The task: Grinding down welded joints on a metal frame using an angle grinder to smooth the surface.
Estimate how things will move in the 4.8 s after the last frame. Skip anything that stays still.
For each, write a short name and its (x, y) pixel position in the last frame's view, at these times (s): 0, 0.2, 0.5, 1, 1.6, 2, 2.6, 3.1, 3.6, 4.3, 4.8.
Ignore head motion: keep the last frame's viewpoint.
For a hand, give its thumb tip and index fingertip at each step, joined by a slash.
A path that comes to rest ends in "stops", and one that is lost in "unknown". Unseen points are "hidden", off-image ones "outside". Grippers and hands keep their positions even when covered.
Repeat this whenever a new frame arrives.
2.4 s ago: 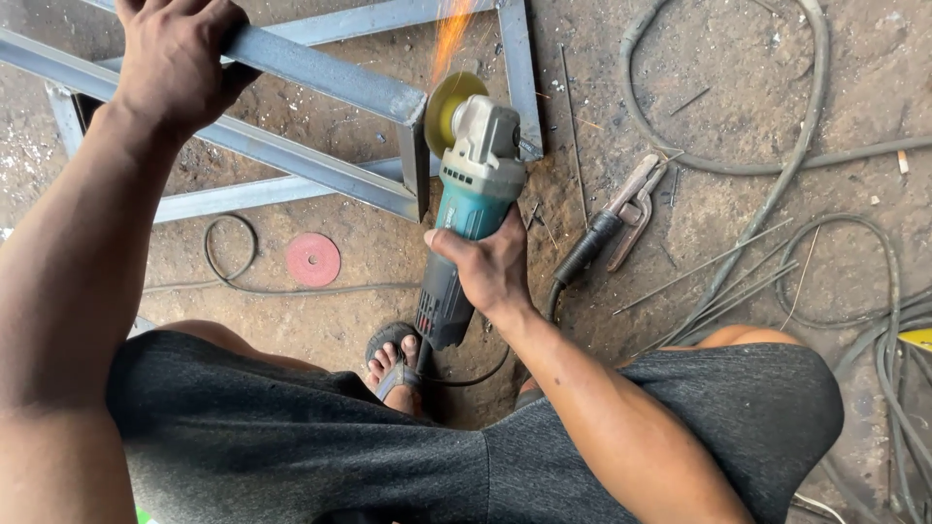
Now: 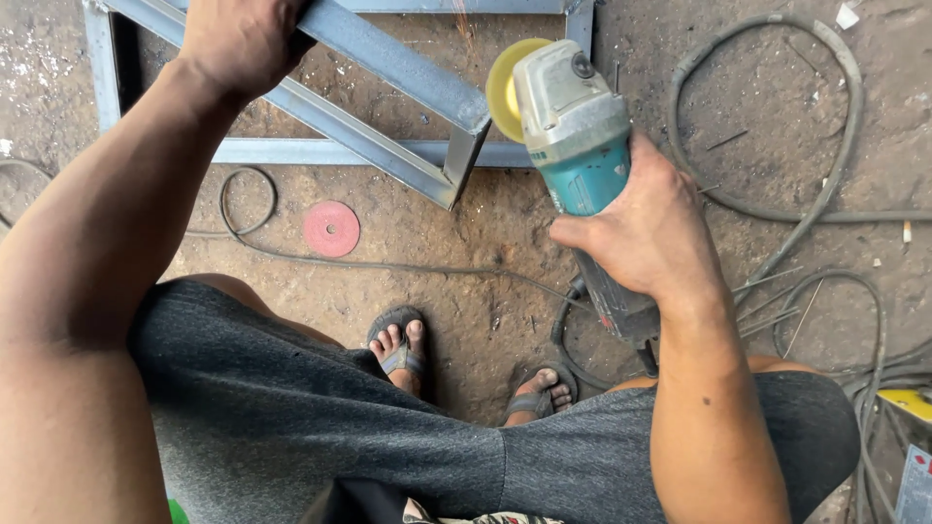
right hand: (557, 228)/(599, 162) (559, 246)/(584, 185) (611, 217)/(644, 181) (629, 201)/(664, 177) (609, 209)/(636, 199) (612, 181)/(624, 167) (570, 112)/(570, 102) (534, 112)/(580, 22) (558, 76)/(586, 15) (562, 83)/(585, 4) (565, 77)/outside

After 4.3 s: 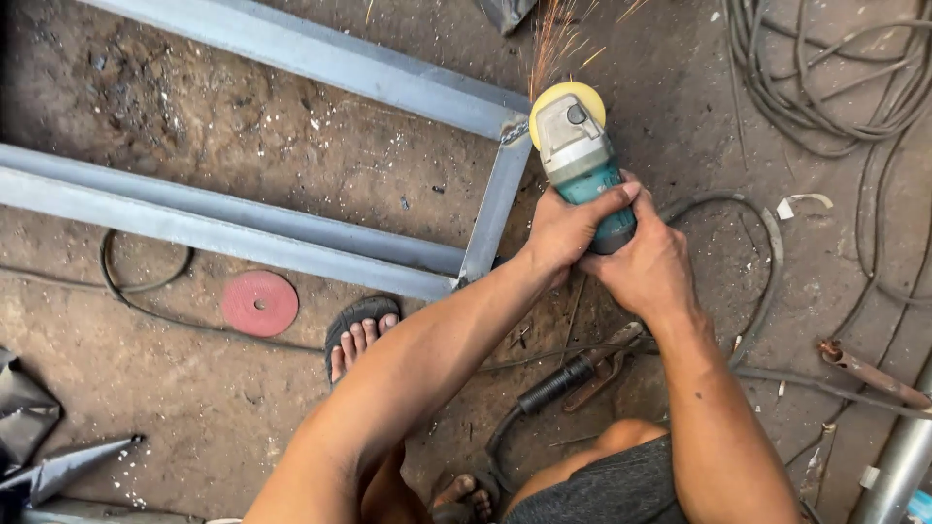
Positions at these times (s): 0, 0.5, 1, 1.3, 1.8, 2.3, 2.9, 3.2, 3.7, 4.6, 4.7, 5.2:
left hand: (657, 183)/(617, 177) (667, 187)/(623, 171) (652, 207)/(604, 181) (656, 200)/(607, 178) (646, 195)/(595, 177) (579, 216)/(557, 192) (262, 282)/(279, 270) (263, 296)/(280, 276) (608, 272)/(587, 261) (588, 278)/(585, 269) (596, 278)/(592, 268) (620, 286)/(590, 283)
right hand: (579, 253)/(617, 181) (583, 249)/(626, 174) (569, 254)/(608, 182) (575, 249)/(611, 181) (569, 251)/(604, 183) (555, 248)/(590, 208) (575, 302)/(612, 250) (555, 314)/(597, 251) (567, 299)/(587, 241) (577, 301)/(579, 246) (584, 298)/(585, 246) (594, 298)/(578, 259)

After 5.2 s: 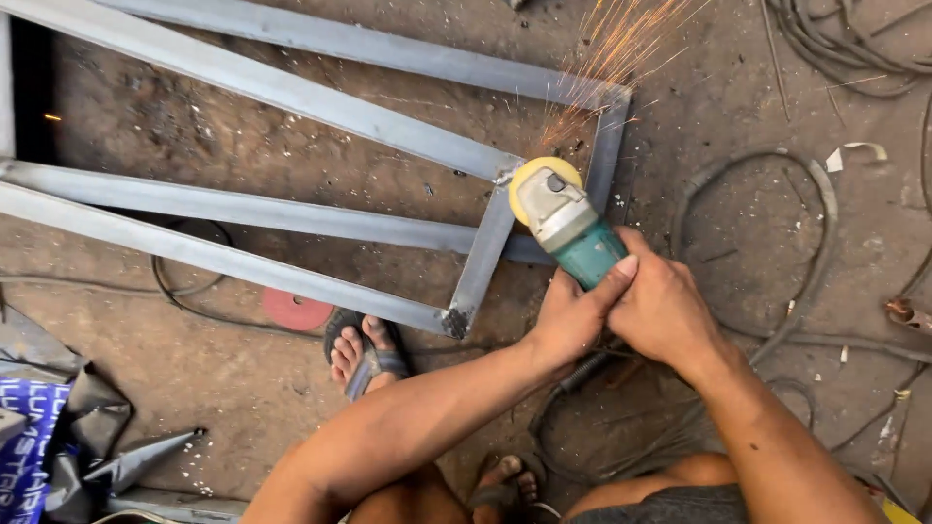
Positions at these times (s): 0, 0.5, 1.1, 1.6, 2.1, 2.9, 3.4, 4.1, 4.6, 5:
left hand: (653, 256)/(621, 258) (633, 251)/(604, 248) (635, 259)/(610, 259) (634, 251)/(608, 253) (646, 251)/(619, 243) (648, 243)/(624, 233) (637, 245)/(607, 255) (621, 251)/(596, 269) (625, 247)/(598, 261) (619, 239)/(592, 252)
right hand: (626, 271)/(606, 234) (601, 277)/(591, 233) (603, 285)/(595, 238) (609, 277)/(602, 227) (616, 271)/(608, 223) (616, 262)/(610, 219) (609, 273)/(599, 235) (603, 288)/(598, 242) (606, 276)/(595, 235) (608, 274)/(598, 229)

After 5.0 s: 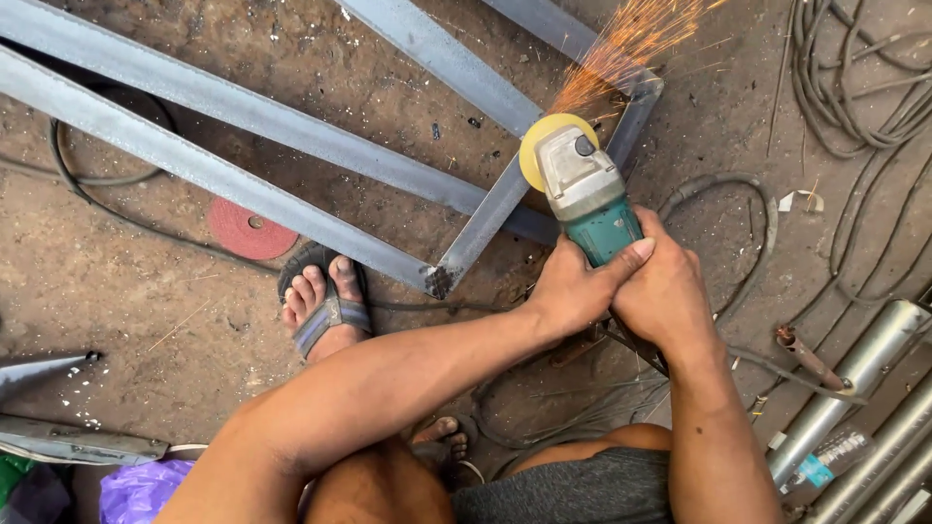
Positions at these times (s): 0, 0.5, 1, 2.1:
left hand: (666, 234)/(607, 236) (669, 249)/(614, 249) (659, 237)/(604, 242) (661, 248)/(650, 253)
right hand: (623, 261)/(619, 214) (622, 278)/(616, 228) (614, 261)/(606, 216) (645, 259)/(643, 217)

